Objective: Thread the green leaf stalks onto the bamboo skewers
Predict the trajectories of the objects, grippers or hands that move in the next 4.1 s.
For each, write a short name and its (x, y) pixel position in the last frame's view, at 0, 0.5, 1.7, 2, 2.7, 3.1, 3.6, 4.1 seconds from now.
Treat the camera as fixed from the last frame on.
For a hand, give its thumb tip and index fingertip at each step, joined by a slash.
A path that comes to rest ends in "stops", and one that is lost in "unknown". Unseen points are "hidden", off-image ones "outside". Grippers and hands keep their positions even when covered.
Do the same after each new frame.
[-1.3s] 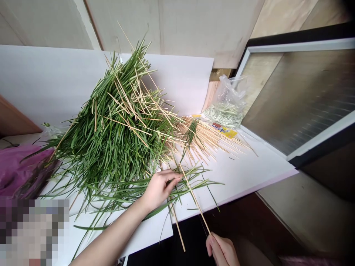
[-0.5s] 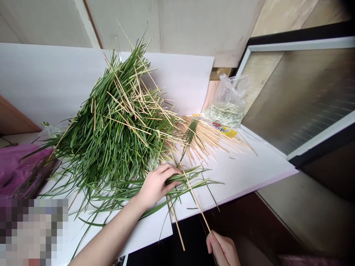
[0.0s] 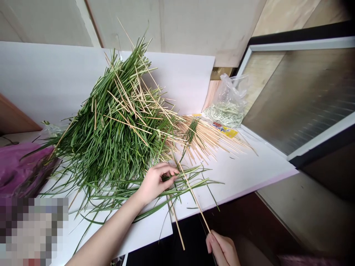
green leaf stalk: (175, 175) (167, 159) (169, 162) (171, 165) (169, 161) (170, 163) stops
left hand: (176, 176)/(180, 173) (168, 162)/(170, 156) (170, 165)/(172, 160) (173, 165)/(174, 162) (170, 165)/(171, 159) (170, 165)/(172, 162) stops

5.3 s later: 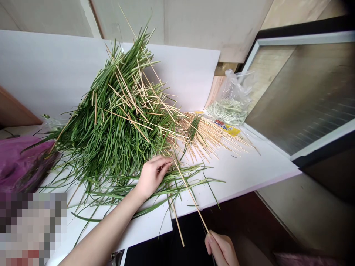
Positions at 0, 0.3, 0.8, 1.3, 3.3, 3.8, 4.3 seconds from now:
green leaf stalk: (172, 163) (181, 171) (180, 169) (183, 168) hidden hidden hidden
green leaf stalk: hidden hidden hidden hidden (171, 169) (166, 152) (167, 152)
left hand: (171, 164)/(175, 164) (176, 172)/(183, 173) (177, 172)/(182, 169) (179, 174)/(187, 168) (172, 171)/(172, 173) (166, 157)/(165, 150) (165, 155)/(169, 156)

